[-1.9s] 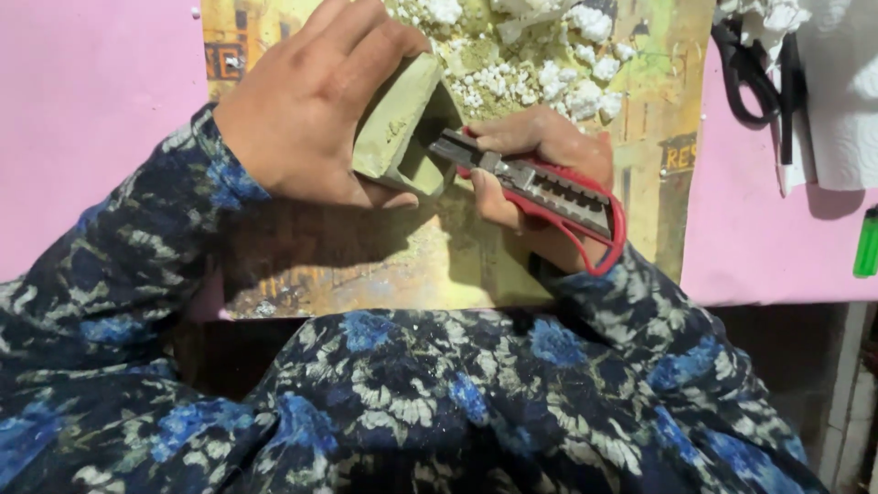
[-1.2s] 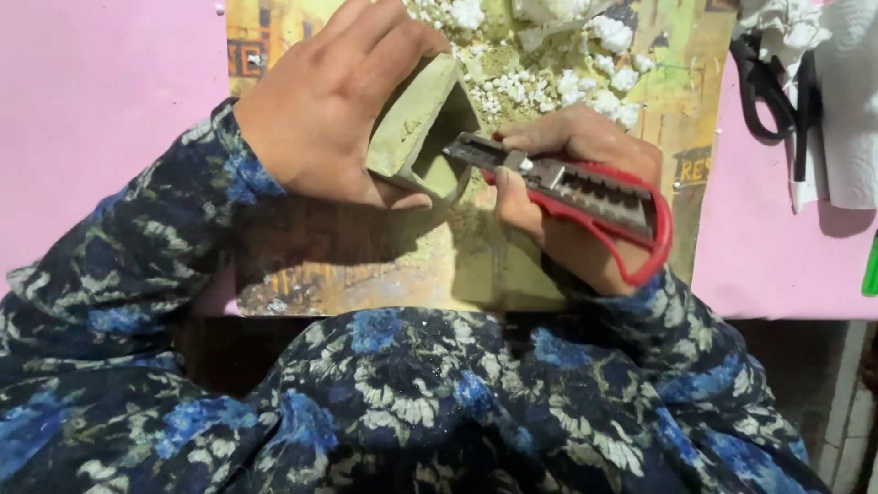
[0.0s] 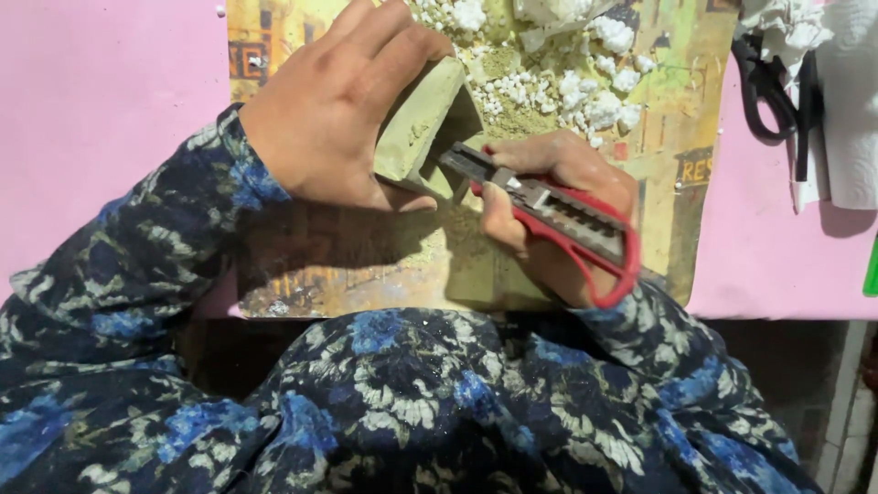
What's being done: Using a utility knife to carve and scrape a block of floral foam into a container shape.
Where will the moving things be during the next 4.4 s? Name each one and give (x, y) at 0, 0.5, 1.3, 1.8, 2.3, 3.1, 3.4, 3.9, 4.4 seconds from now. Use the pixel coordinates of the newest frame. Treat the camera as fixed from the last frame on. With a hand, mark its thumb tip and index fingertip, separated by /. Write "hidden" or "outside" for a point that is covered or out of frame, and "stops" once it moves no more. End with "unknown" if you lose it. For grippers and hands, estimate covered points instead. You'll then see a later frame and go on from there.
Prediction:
hollow green floral foam block: (425, 130) (427, 136) (421, 150) (422, 149) (423, 145) (413, 141) (407, 136) stops
red utility knife: (551, 211) (596, 215) (550, 234) (594, 239) (584, 241) (629, 251) (610, 243) (634, 230) (615, 251)
left hand: (432, 193)/(445, 49) (430, 199)/(444, 56) (415, 213)/(447, 79) (414, 212)/(444, 78) (413, 211)/(446, 75) (408, 204)/(442, 75) (399, 199)/(432, 63) stops
right hand: (491, 188)/(509, 169) (512, 196)/(527, 172) (490, 223)/(506, 191) (498, 228)/(519, 199) (506, 223)/(519, 192) (531, 217)/(552, 188) (542, 214)/(552, 202) (546, 203)/(559, 182) (529, 227)/(543, 200)

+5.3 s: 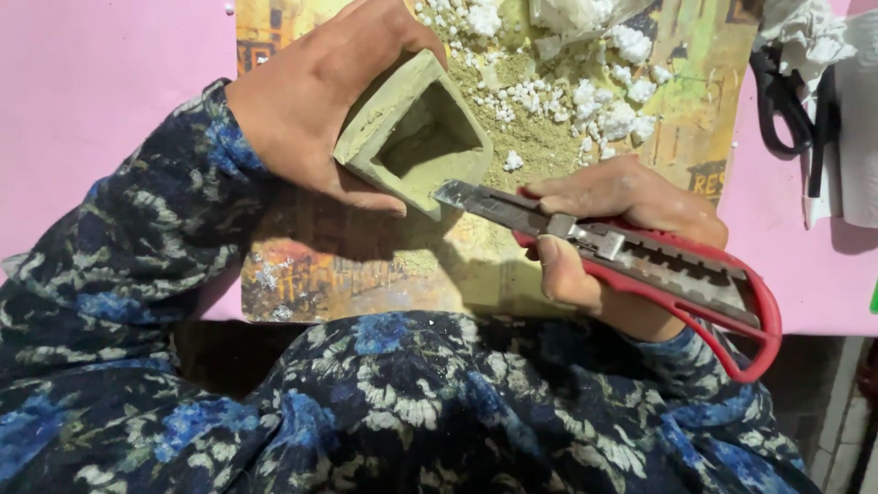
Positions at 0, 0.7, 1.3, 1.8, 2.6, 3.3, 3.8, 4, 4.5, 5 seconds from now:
hollow green floral foam block: (412, 133) (417, 141) (420, 140) (421, 138) (461, 28) (457, 165) (428, 161) (424, 170) (416, 174) (423, 180)
red utility knife: (624, 258) (573, 248) (561, 240) (582, 234) (740, 310) (765, 320) (708, 306) (687, 301) (591, 305) (602, 245)
left hand: (403, 203)/(441, 67) (406, 207)/(449, 72) (409, 204)/(447, 73) (408, 203)/(446, 72) (436, 91)/(528, 75) (421, 183)/(505, 93) (361, 192)/(480, 94) (357, 200)/(484, 108) (355, 199)/(474, 119) (370, 187)/(480, 119)
right hand: (554, 237)/(571, 213) (508, 233)/(530, 209) (493, 222)/(514, 192) (494, 216)/(513, 184) (676, 277)/(694, 245) (697, 285)/(713, 254) (646, 270)/(663, 247) (617, 256)/(640, 236) (510, 251)/(533, 227) (506, 218)/(525, 199)

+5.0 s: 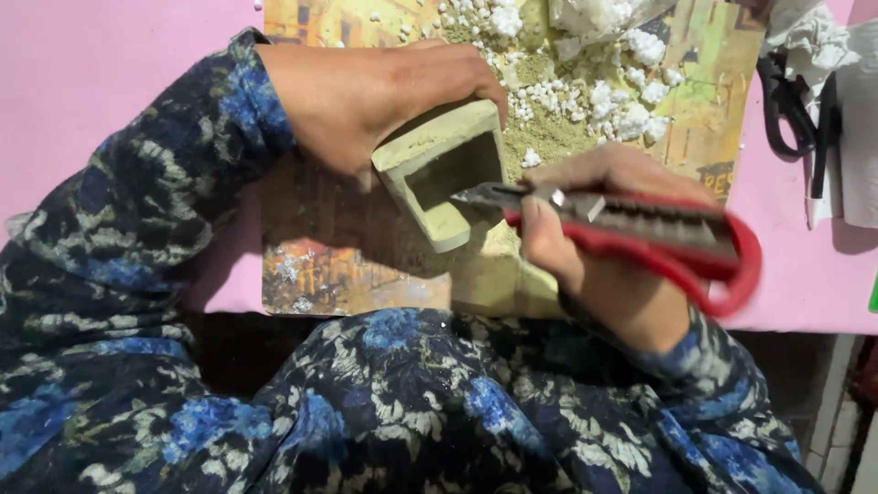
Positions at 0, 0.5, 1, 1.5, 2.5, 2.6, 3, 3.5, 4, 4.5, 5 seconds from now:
red utility knife: (624, 231) (578, 215) (613, 232) (586, 233) (600, 248) (574, 235) (569, 242) (579, 222) (600, 238) (581, 240) (585, 231)
left hand: (385, 180)/(501, 111) (369, 187)/(496, 102) (371, 184)/(497, 103) (373, 183)/(494, 106) (373, 187)/(494, 105) stops
right hand: (530, 204)/(546, 187) (505, 194)/(524, 180) (512, 200)/(532, 193) (512, 211)/(530, 198) (497, 220)/(518, 202) (492, 218)/(513, 200) (494, 216)/(518, 197) (494, 209)/(517, 195) (498, 212)/(522, 195) (503, 218)/(527, 201) (506, 204)/(530, 194)

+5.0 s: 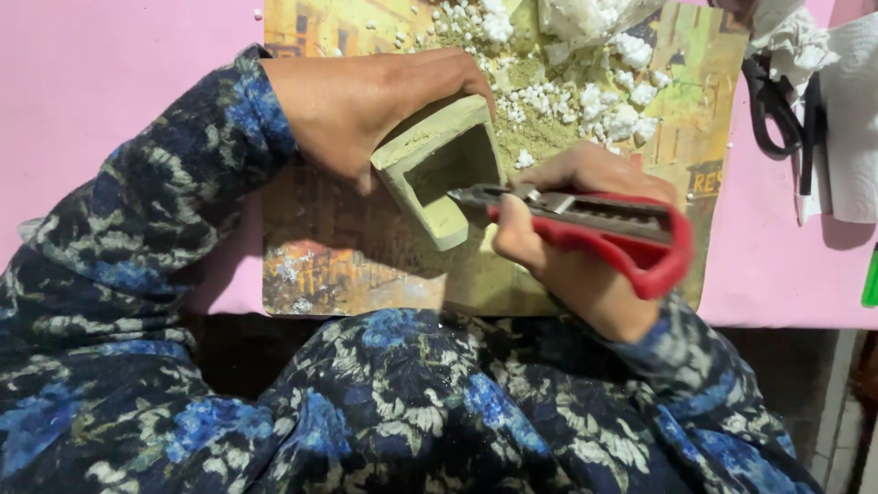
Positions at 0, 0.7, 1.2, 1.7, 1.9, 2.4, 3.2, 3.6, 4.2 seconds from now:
red utility knife: (583, 226) (567, 229) (627, 246) (571, 223) (608, 236) (573, 226) (655, 256) (690, 281) (597, 261)
right hand: (504, 201)/(528, 191) (499, 203)/(527, 194) (523, 210)/(545, 198) (502, 203)/(523, 193) (510, 205)/(525, 197) (499, 209)/(520, 196) (534, 224)/(553, 210) (568, 240)/(578, 222) (533, 228)/(543, 220)

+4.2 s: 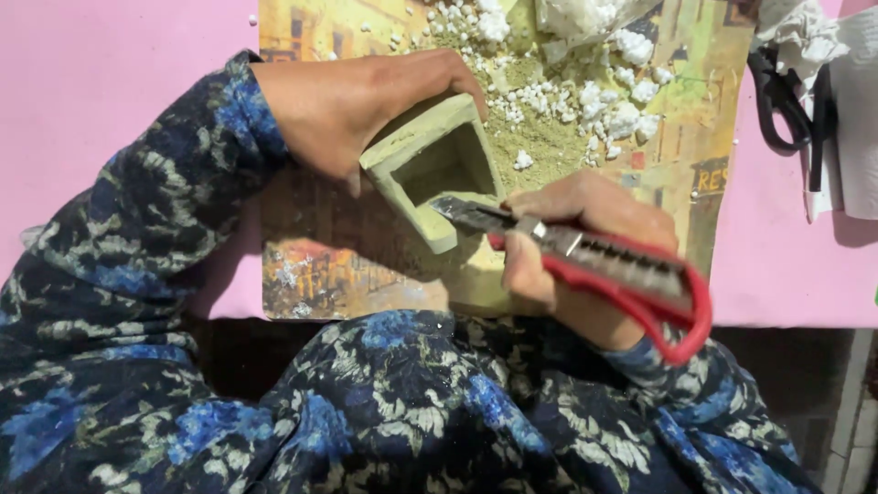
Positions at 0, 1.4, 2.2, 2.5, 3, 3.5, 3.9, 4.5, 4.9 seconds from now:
red utility knife: (590, 261) (647, 273) (570, 253) (569, 247) (601, 246) (601, 244) (600, 243) (587, 243) (564, 244)
left hand: (383, 192)/(481, 110) (376, 194)/(481, 104) (362, 196)/(478, 111) (366, 199)/(480, 112) (362, 202)/(481, 112) (362, 201)/(478, 116) (365, 199)/(481, 114) (368, 195)/(482, 116) (376, 196)/(483, 114)
right hand: (525, 229)/(537, 220) (539, 234)/(555, 218) (501, 237)/(522, 212) (493, 231)/(512, 209) (510, 214)/(525, 203) (509, 209)/(527, 200) (513, 210)/(527, 198) (502, 222)/(525, 203) (495, 223)/(520, 201)

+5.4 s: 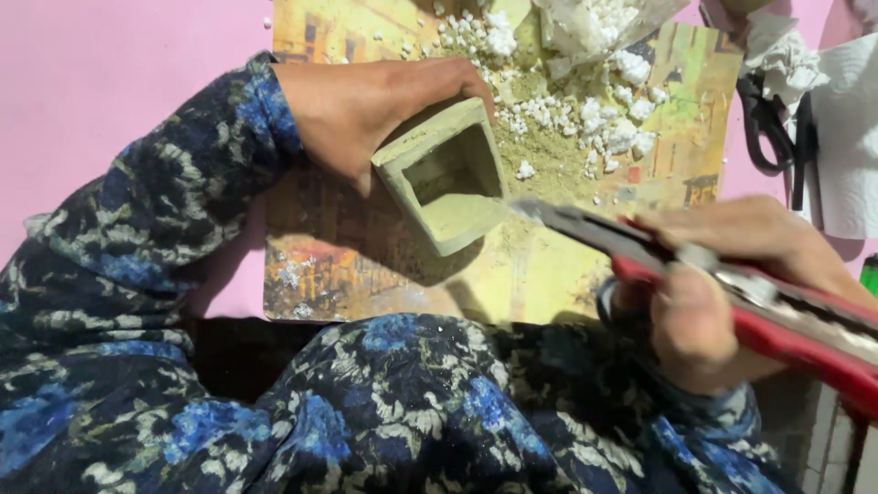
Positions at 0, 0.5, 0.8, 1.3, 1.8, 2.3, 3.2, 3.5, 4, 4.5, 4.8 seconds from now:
hollow green floral foam block: (439, 173) (417, 110) (405, 111) (464, 174) (450, 172) (444, 185) stops
red utility knife: (720, 291) (757, 313) (762, 324) (754, 319) (733, 308) (709, 297) (642, 279) (614, 263) (580, 252) (593, 244) (581, 239)
left hand: (389, 203)/(491, 112) (416, 155)/(456, 148) (418, 161)/(469, 149) (434, 210)/(504, 110) (386, 196)/(506, 112) (378, 236)/(530, 101) (403, 234)/(521, 111) (404, 236)/(516, 122) stops
right hand: (659, 263)/(671, 228) (726, 288)/(728, 269) (721, 284)/(725, 262) (714, 281)/(716, 268) (694, 279)/(701, 264) (654, 269)/(659, 252) (570, 241)/(577, 234) (516, 227)/(531, 219) (512, 230)/(532, 221) (523, 220)/(542, 215) (518, 221)/(536, 217)

